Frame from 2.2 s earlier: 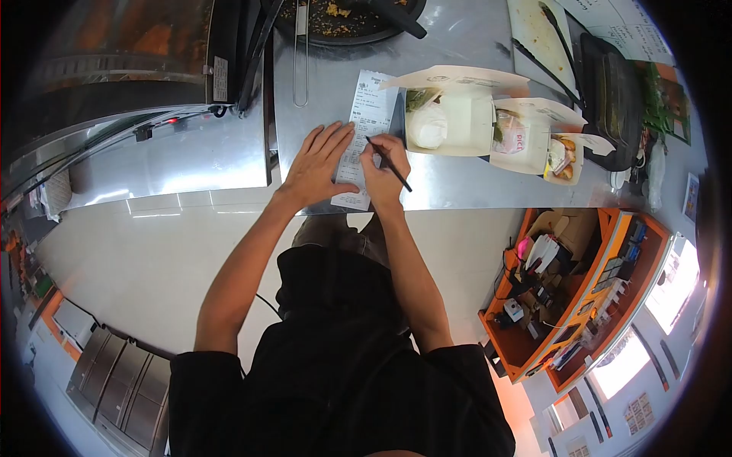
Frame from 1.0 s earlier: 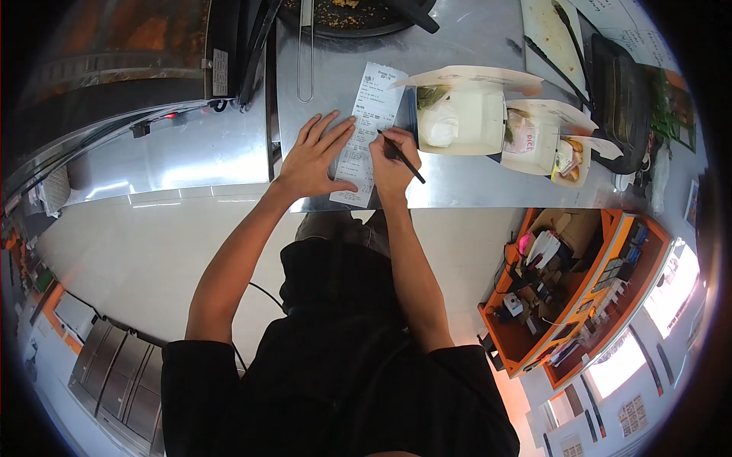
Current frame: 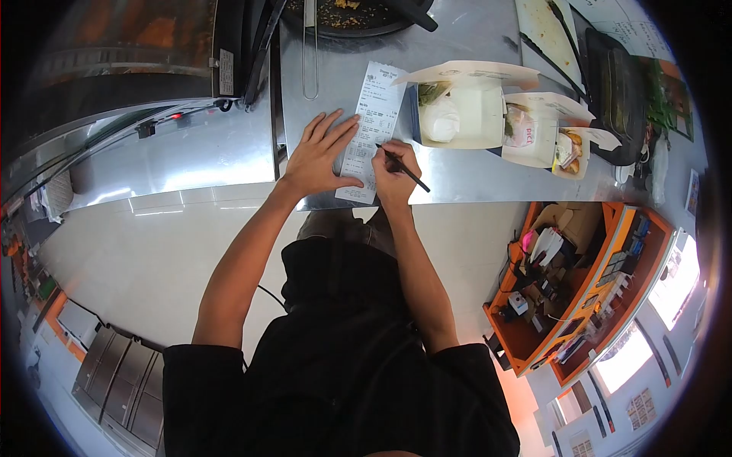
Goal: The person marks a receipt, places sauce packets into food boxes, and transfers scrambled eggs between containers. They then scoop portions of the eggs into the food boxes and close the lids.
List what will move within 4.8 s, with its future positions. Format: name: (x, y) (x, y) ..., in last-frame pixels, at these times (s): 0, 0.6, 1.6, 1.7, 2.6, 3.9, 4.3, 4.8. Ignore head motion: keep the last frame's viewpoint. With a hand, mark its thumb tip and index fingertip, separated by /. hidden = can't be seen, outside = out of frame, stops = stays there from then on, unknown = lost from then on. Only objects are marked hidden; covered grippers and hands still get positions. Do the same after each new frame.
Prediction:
right hand: (378, 151)/(386, 147) (377, 151)/(386, 146) (386, 165)/(392, 159) (386, 164)/(391, 159) (376, 166)/(383, 160) stops

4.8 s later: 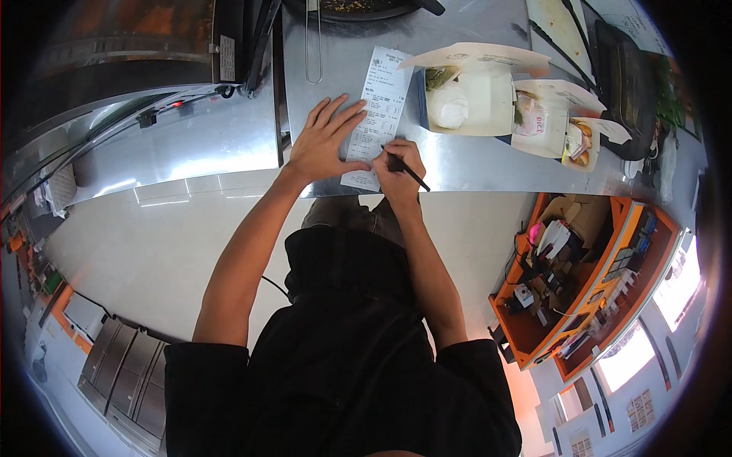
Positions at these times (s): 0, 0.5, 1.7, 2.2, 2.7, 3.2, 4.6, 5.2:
black pen: (405, 168) (407, 166) (365, 158) stops
orange takeout box with rice, egg and chicken: (581, 144) (581, 144) (581, 144) (581, 144) (588, 159) (587, 160) (580, 161) (579, 159)
right hand: (380, 155)/(389, 148) (385, 150)/(393, 145) (596, 190)/(589, 185) (616, 179)/(610, 168) (621, 160)/(619, 150) (621, 158)/(619, 146) (604, 169)/(608, 152) (593, 187)/(599, 166)

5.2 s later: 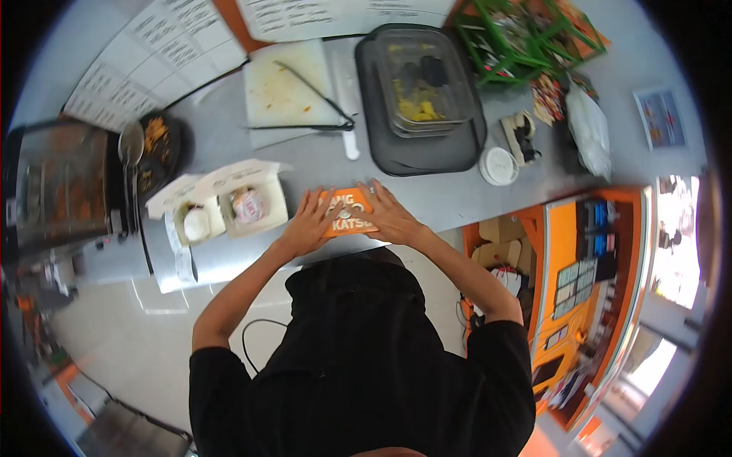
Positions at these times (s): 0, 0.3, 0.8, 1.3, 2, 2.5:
orange takeout box with rice, egg and chicken: (349, 211) (342, 214) (340, 215) (335, 216) (332, 217) (349, 203)
piece of clear tape: hidden hidden hidden hidden (529, 163) (436, 216)
left hand: (335, 239)/(343, 204) (335, 245)/(346, 213) (338, 248)/(346, 218) (336, 245)/(345, 217) (336, 243)/(344, 217) (362, 230)/(351, 204)
right hand: (366, 233)/(348, 209) (365, 242)/(346, 221) (532, 146)/(535, 141) (534, 146)/(529, 150) (533, 166)/(531, 166) (446, 207)/(440, 204)

